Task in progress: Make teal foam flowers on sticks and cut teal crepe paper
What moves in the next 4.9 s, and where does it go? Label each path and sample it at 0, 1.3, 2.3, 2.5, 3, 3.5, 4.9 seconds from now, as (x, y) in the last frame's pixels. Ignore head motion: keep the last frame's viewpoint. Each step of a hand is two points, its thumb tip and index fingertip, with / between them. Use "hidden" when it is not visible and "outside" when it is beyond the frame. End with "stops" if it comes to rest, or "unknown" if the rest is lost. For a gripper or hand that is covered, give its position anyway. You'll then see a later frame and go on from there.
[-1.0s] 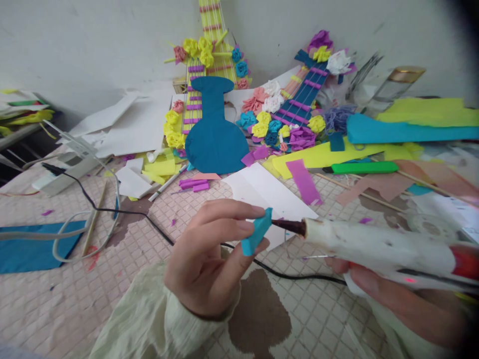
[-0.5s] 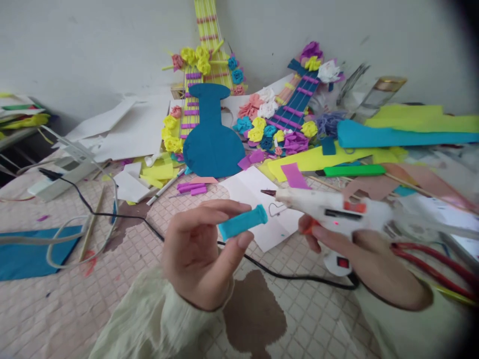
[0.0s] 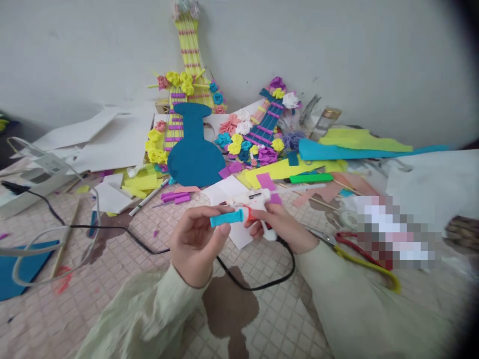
white hot glue gun: (256, 205) (233, 209) stops
small folded teal strip: (228, 217) (237, 215) (245, 224) stops
thin wooden stick: hidden (300, 212) (251, 221) (251, 224) (251, 225) (248, 222) (246, 222)
left hand: (227, 226)/(219, 217) (242, 227)/(238, 211) (251, 231)/(255, 229) (249, 231)/(256, 231) (249, 231)/(254, 229) stops
right hand: (249, 211)/(248, 219) (301, 218)/(292, 218) (262, 229)/(253, 227) (261, 231)/(251, 228) (260, 234)/(250, 227) (264, 237)/(250, 226) (263, 239)/(248, 229)

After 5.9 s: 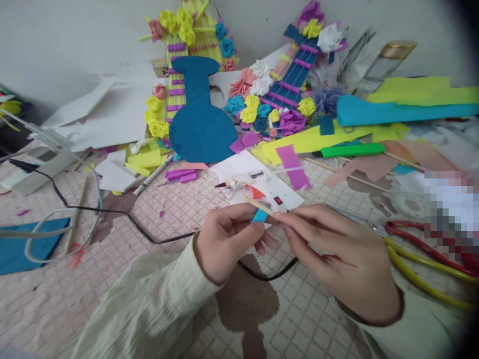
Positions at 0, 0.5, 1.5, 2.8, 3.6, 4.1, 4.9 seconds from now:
small folded teal strip: (260, 215) (267, 213) (255, 204) (256, 203) (255, 203) (250, 224) (250, 224)
thin wooden stick: (266, 208) (257, 219) (276, 201) (268, 220) (314, 217) (366, 258) (366, 258)
left hand: (269, 225)/(285, 217) (274, 228)/(288, 213) (261, 214)/(268, 209) (261, 211)/(267, 199) (254, 203)/(264, 206) (256, 232)/(258, 235) (267, 226)/(266, 238)
right hand: (292, 231)/(271, 217) (294, 240)/(272, 230) (300, 215)/(285, 206) (293, 235)/(273, 225) (322, 209)/(317, 214) (315, 207)/(309, 208) (402, 253)/(390, 231)

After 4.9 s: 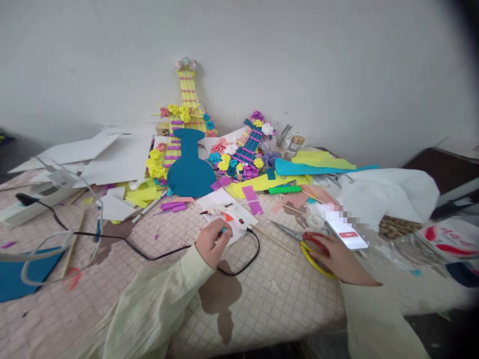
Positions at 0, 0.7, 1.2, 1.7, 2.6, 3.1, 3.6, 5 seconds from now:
small folded teal strip: (223, 230) (229, 212) (222, 217) (220, 221) (226, 226) (226, 226) (226, 225) (221, 225)
red and yellow handled scissors: (308, 243) (284, 227) (259, 211) (253, 220) (253, 221) (252, 220) (254, 221) (259, 221)
left hand: (231, 230)/(232, 238) (230, 208)/(237, 212) (223, 214)/(227, 220) (220, 215)/(225, 224) (225, 220)/(228, 227) (227, 219)/(225, 233) (227, 218)/(229, 229) (222, 217)/(220, 232)

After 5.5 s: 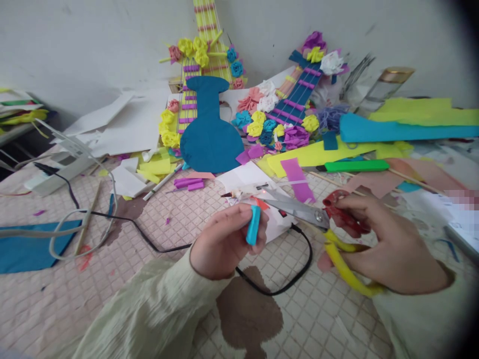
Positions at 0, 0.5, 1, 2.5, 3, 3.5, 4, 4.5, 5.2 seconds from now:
small folded teal strip: (253, 225) (249, 224) (261, 230) (244, 217) (246, 196) (250, 207) (258, 214) (263, 220) (262, 221)
red and yellow handled scissors: (325, 220) (324, 214) (322, 215) (313, 228) (308, 219) stops
left hand: (255, 213)/(262, 226) (248, 204)/(258, 231) (267, 238)/(259, 249) (252, 221)/(260, 207) (245, 203)/(253, 191) (251, 207)/(252, 199) (256, 213)/(256, 194) (262, 220)/(261, 202) (261, 218)/(259, 207)
right hand: (320, 243)/(332, 208) (312, 241)/(330, 203) (313, 235)/(329, 204) (305, 254)/(318, 215) (302, 244)/(313, 210) (304, 243)/(319, 208) (304, 242)/(320, 209) (305, 244)/(321, 212) (305, 245)/(322, 215)

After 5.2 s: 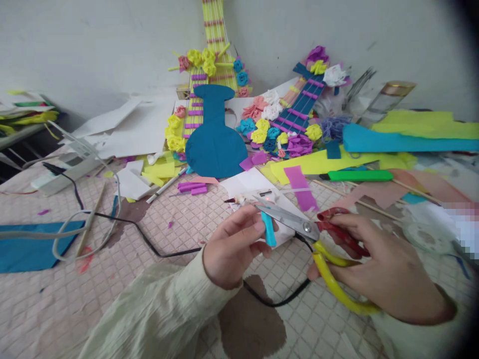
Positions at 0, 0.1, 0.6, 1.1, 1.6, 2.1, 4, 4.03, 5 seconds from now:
small folded teal strip: (268, 228) (268, 228) (257, 226) (257, 227) (257, 228) (256, 226) hidden hidden (175, 221)
red and yellow handled scissors: (315, 231) (315, 231) (317, 232) (315, 233) (315, 234) (321, 233) (419, 208) (419, 207) (416, 236)
left hand: (267, 226)/(264, 214) (266, 225)/(265, 215) (257, 219)/(264, 216) (258, 218)/(266, 216) (261, 221)/(265, 219) (256, 220)/(266, 212) (204, 171)/(204, 165) (202, 171)/(202, 164) (195, 194)/(197, 185)
right hand: (310, 255)/(327, 225) (312, 255)/(329, 227) (313, 256)/(326, 222) (314, 256)/(324, 223) (312, 258)/(324, 225) (314, 262)/(327, 225) (394, 211)/(407, 195) (394, 212)/(408, 195) (394, 238)/(403, 231)

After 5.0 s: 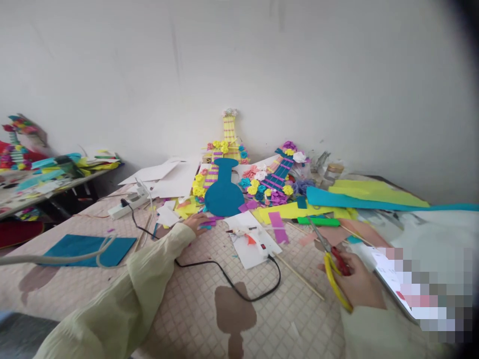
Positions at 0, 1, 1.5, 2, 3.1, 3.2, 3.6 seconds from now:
thin wooden stick: (301, 276) (301, 276) (301, 276) (301, 276) (353, 265) (329, 251) (261, 244)
red and yellow handled scissors: (331, 256) (333, 280) (332, 281) (332, 283) (339, 287) stops
left hand: (207, 226)/(210, 220) (203, 231)/(206, 221) (203, 226)/(203, 223) (204, 224)/(204, 220) (207, 244)/(212, 241) (210, 258)/(211, 257) (232, 267)/(231, 255)
right hand: (327, 261)/(335, 258) (334, 287)/(339, 276) unknown

